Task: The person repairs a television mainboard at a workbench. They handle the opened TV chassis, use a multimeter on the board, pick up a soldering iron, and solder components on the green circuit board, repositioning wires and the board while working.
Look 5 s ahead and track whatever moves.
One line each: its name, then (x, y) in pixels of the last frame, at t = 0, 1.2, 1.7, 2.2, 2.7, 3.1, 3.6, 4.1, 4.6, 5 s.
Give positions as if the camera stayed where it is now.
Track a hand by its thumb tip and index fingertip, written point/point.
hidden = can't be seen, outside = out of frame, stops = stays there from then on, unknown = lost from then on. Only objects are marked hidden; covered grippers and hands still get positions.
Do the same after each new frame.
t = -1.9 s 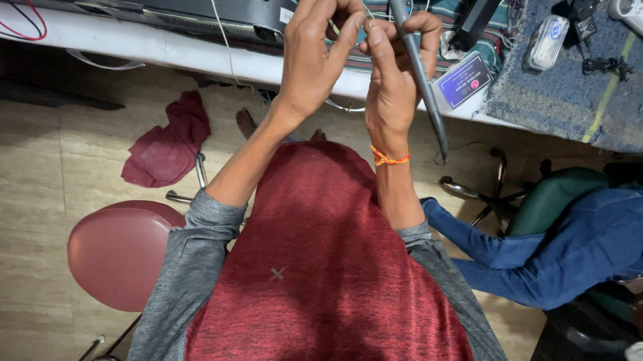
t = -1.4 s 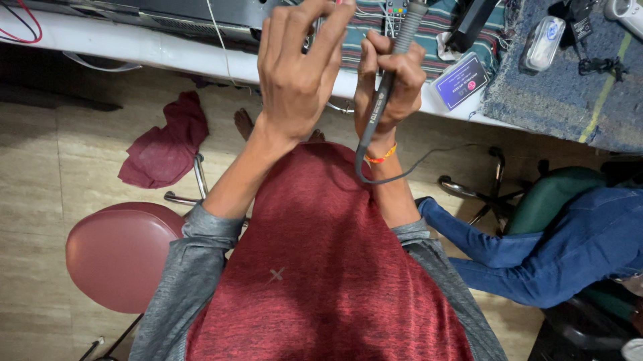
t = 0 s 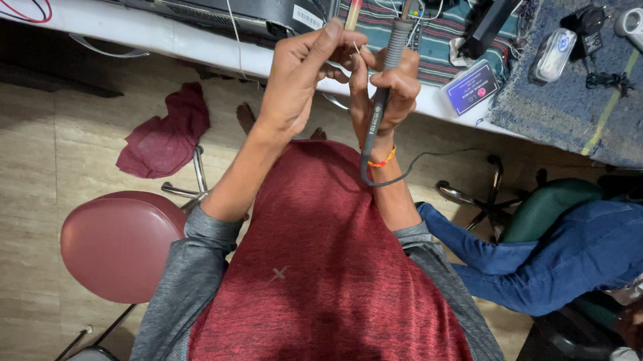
grey soldering iron: (388, 75) (396, 41) outside outside outside outside outside outside outside outside
thin silver solder wire: (357, 49) (331, 40) outside outside outside outside outside outside outside outside
left hand: (336, 34)/(360, 37) (321, 44)/(314, 40) (215, 7)/(208, 6) outside outside outside outside outside outside outside
right hand: (355, 59)/(384, 76) (334, 46)/(378, 17) outside outside outside outside outside outside outside outside

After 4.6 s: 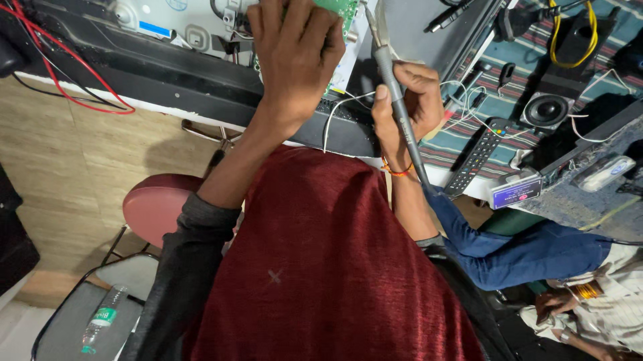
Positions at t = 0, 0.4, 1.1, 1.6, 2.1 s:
grey soldering iron: (396, 95) (391, 97) (388, 98) (383, 97) (380, 96)
left hand: (336, 24)/(329, 25) (336, 26)/(329, 25) (337, 24)/(334, 12) (337, 23)/(336, 6) (336, 22)/(337, 7)
right hand: (383, 85)/(399, 75) (379, 90)/(394, 79) (375, 88)/(391, 77) (368, 88)/(386, 74) (365, 87)/(383, 73)

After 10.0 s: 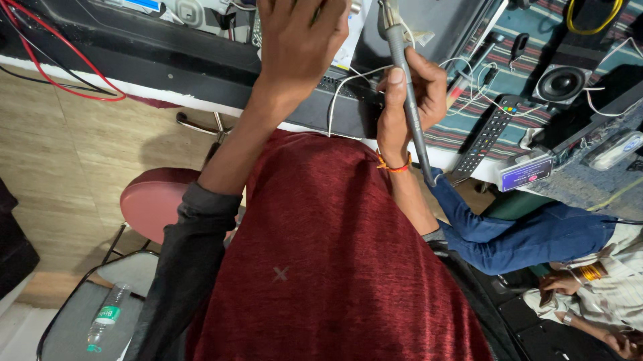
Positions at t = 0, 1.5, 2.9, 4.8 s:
grey soldering iron: (405, 80) (394, 82) stops
left hand: (339, 8)/outside (325, 33)/(342, 8) (324, 36)/(343, 7) unknown
right hand: (398, 73)/(410, 56) (379, 74)/(391, 59) (382, 75)/(393, 62) (374, 74)/(384, 59)

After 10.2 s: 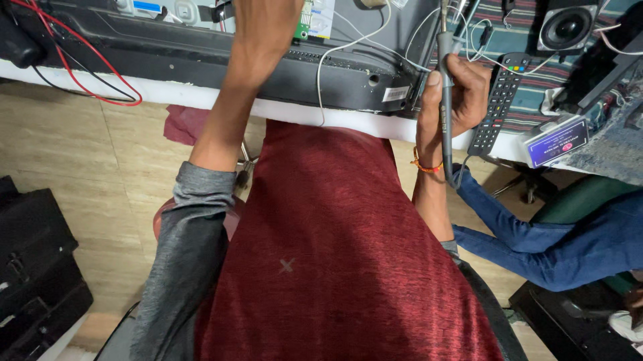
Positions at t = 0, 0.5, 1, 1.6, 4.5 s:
thin silver solder wire: hidden hidden (386, 56) (492, 108) (541, 148)
right hand: (436, 75)/(450, 61) (436, 71)/(452, 58) (448, 74)/(464, 60) outside outside

